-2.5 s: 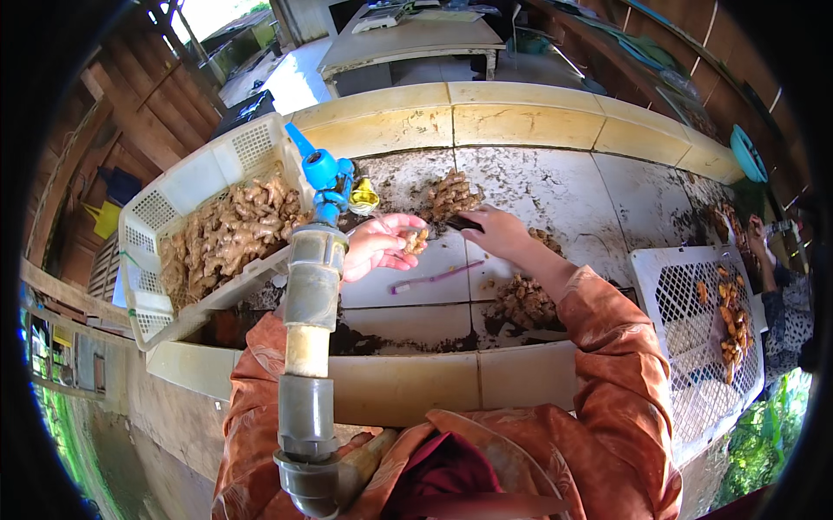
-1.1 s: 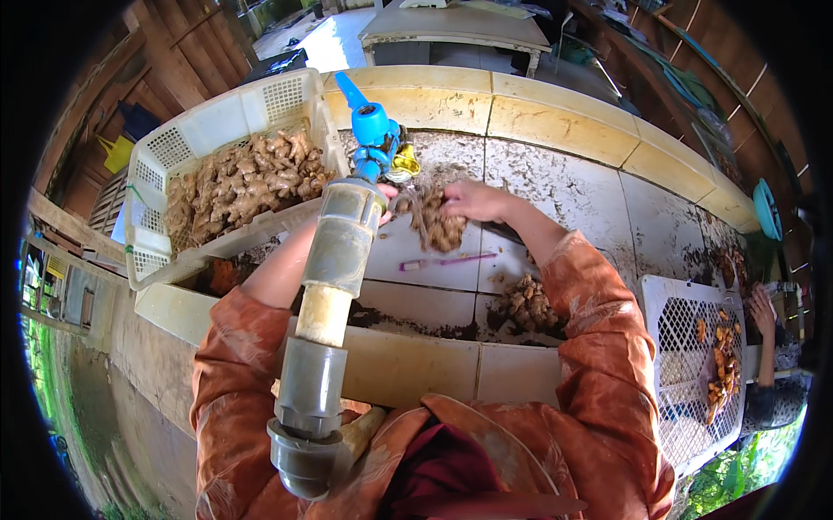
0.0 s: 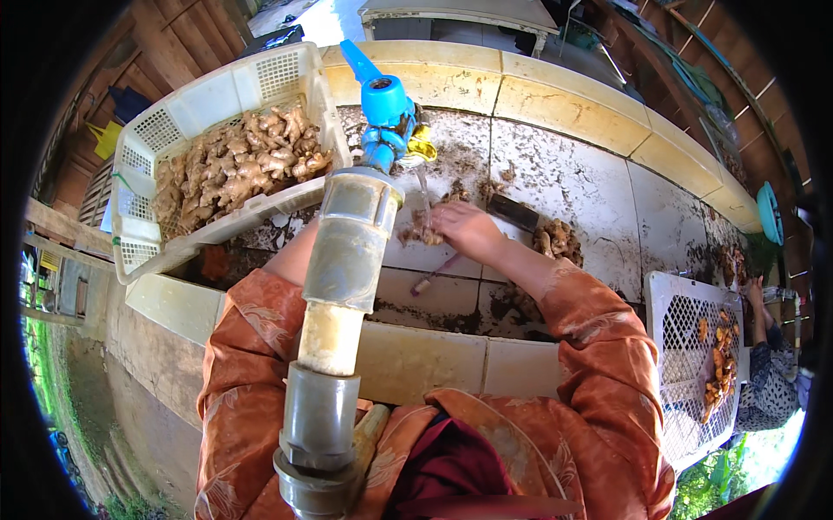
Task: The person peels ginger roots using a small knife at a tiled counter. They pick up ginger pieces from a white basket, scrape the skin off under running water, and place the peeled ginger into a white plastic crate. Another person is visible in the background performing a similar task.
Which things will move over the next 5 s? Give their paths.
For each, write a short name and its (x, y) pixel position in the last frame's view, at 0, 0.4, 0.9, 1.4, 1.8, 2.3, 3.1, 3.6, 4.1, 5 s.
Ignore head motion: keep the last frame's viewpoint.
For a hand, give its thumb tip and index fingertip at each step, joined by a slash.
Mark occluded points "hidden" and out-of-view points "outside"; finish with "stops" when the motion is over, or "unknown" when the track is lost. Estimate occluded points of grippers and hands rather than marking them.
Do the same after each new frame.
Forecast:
dark scrub brush: (513, 212) (513, 212) (513, 212) (513, 212) (513, 212) (513, 212) (513, 212) (513, 212) (472, 195) (462, 205)
large knobby ginger root: (422, 230) (415, 232) (407, 228) (454, 255) (460, 228) (412, 201) (413, 197) stops
small ginger knob: hidden hidden hidden hidden hidden hidden (412, 217) (430, 211) (435, 206) (417, 218)
left hand: (380, 199)/(385, 199) (402, 212)/(403, 215) (366, 210)/(378, 199) (428, 258)/(427, 229) (438, 241)/(435, 219) (399, 213)/(388, 190) (407, 202)/(418, 205) (437, 212)/(440, 207) (435, 215)/(439, 203) (430, 204)/(429, 215)
right hand: (443, 232)/(429, 220) (423, 252)/(415, 231) (432, 235)/(420, 236) (428, 227)/(417, 227) (476, 203)/(466, 205) (464, 184)/(457, 179) (420, 213)/(409, 218) (463, 207)/(453, 206) (476, 216)/(467, 182) (474, 225)/(456, 198)

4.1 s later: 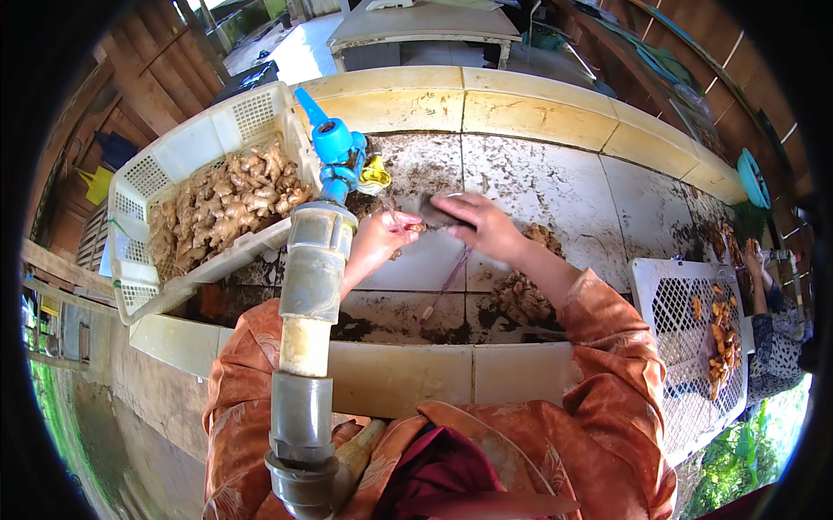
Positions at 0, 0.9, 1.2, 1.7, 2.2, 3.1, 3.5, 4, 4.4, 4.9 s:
dark scrub brush: (442, 212) (433, 223) (439, 220) (464, 207) (471, 202) (461, 216) (474, 210) (481, 213) stops
large knobby ginger root: (370, 207) (370, 207) (370, 207) (370, 207) (389, 232) (412, 220) (425, 225) (418, 232) (420, 244) (396, 238)
small ginger knob: (413, 227) (398, 241) (405, 234) hidden hidden hidden hidden hidden hidden hidden
left hand: (414, 236)/(417, 224) (407, 226)/(409, 236) (403, 227)/(409, 237) (324, 181)/(324, 175) (398, 225)/(384, 203) (401, 224)/(398, 226) (408, 230)/(390, 196) (409, 225)/(416, 222) (420, 238)/(417, 237) (412, 248)/(413, 231)
right hand: (453, 232)/(440, 200) (451, 241)/(430, 217) (458, 235)/(433, 215) (473, 225)/(461, 193) (472, 206)/(470, 181) (463, 226)/(462, 206) (479, 223)/(477, 199) (437, 236)/(433, 204) (426, 233)/(434, 235) (428, 243)/(446, 238)

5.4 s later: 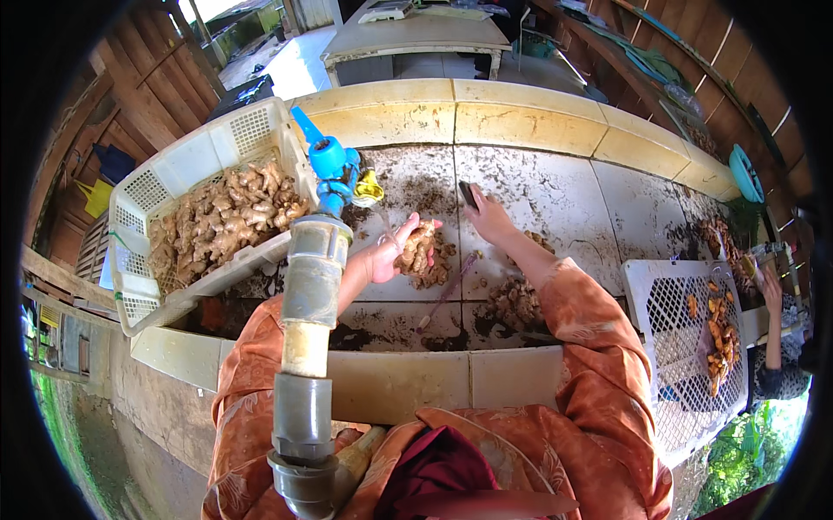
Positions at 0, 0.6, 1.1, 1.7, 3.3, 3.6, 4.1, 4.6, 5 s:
dark scrub brush: (469, 196) (415, 214) (430, 200) (417, 224) (424, 236) (470, 196) (458, 208) (418, 234) (411, 221)
large knobby ginger root: (416, 247) (408, 238) (425, 239) (400, 219) (393, 240) (395, 227) (391, 253) (406, 219) (407, 238)
left hand: (416, 212)/(439, 224) (391, 194)/(425, 215) (395, 199)/(439, 214) (387, 185)/(402, 199) (403, 208)/(411, 223) (392, 216)/(401, 215) (393, 267)/(388, 249) (394, 198)/(413, 202) (399, 199)/(422, 205)
right hand: (464, 217)/(468, 193) (420, 234)/(419, 201) (431, 216)/(436, 183) (423, 248)/(413, 216) (435, 253)/(413, 230) (478, 215)/(466, 189) (457, 221)/(456, 192) (420, 253)/(415, 214) (426, 246)/(413, 210)

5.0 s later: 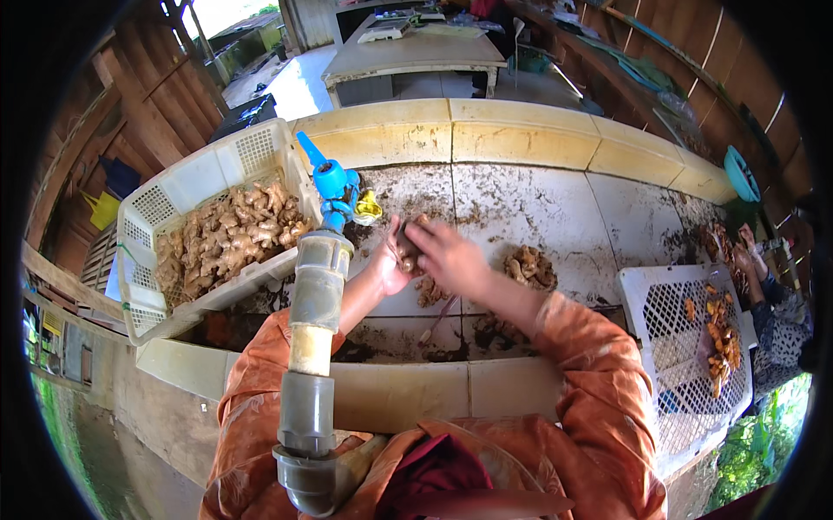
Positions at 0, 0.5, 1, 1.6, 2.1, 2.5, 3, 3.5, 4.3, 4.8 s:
dark scrub brush: (410, 238) (457, 203) (450, 239) (472, 247) (457, 243) (409, 236) (403, 255) (458, 237) (469, 244) (469, 244)
large knobby ginger root: (407, 255) (418, 240) (411, 249) (393, 264) (415, 249) (399, 217) (406, 232) (425, 251) (409, 244) (418, 269)
left hand: (399, 217)/(421, 223) (415, 221)/(426, 218) (414, 232)/(423, 232) (403, 240)/(407, 247) (419, 239)/(429, 224) (382, 211)/(402, 211) (392, 220)/(407, 223) (426, 247)/(417, 242) (392, 241)/(379, 241) (415, 244)/(418, 248)
right hand: (425, 262)/(413, 227) (446, 234)/(447, 204) (453, 251)/(449, 229) (420, 260)/(416, 260) (467, 252)/(464, 229) (429, 259)/(415, 234) (423, 275)/(409, 250) (449, 228)/(451, 215) (404, 231)/(394, 252) (428, 241)/(422, 256)

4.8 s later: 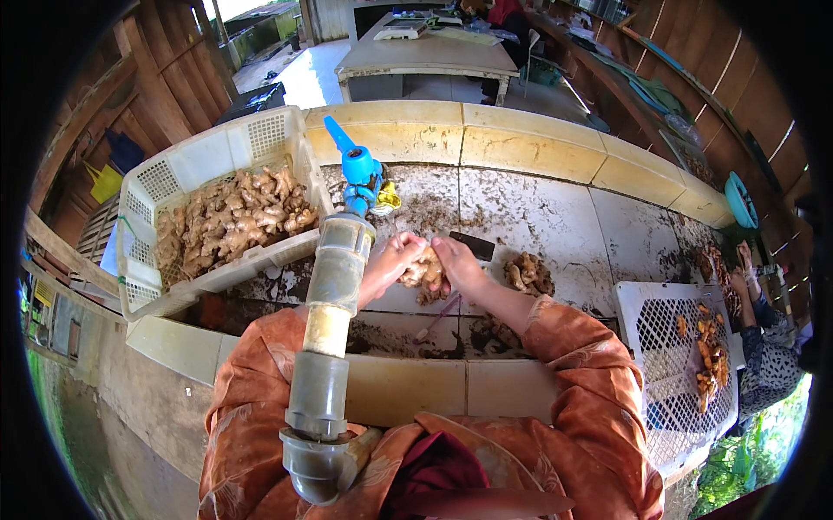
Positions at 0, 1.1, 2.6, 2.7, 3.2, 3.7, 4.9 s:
large knobby ginger root: (420, 266) (428, 264) (412, 264) (409, 272) (407, 262) (402, 253) (400, 260)
left hand: (419, 242)/(422, 247) (417, 267)/(419, 251) (408, 234)/(410, 231) (408, 237)/(411, 237) (405, 235)/(408, 233) (411, 259)/(408, 240) (406, 273)/(404, 253)
right hand: (434, 239)/(426, 254) (433, 235)/(418, 256) (410, 246)/(414, 260) (407, 247)/(403, 260) (415, 243)/(407, 250) (421, 232)/(416, 239) (468, 317)/(474, 309)

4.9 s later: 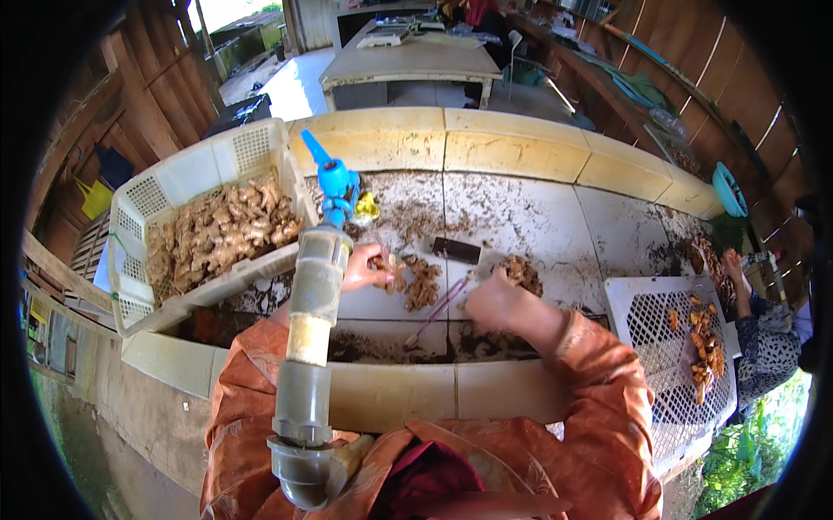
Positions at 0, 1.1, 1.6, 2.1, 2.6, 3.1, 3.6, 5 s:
large knobby ginger root: (387, 268) (394, 284) (395, 261) (396, 278) (382, 267) (381, 250) (382, 249) (402, 256)
left hand: (393, 280)/(390, 260) (395, 293)/(389, 275) (402, 268)/(398, 247) (397, 241)/(394, 240) (390, 272)/(390, 237) (386, 256)/(391, 228) (392, 244)/(393, 217) (406, 249)/(409, 234)
right hand: (455, 321)/(461, 313) (686, 446)/outside (633, 375)/(523, 415) (406, 244)/(403, 254) (430, 279)/(428, 274) (561, 513)/(532, 495) (462, 472)/(439, 466) (519, 432)/(508, 409)

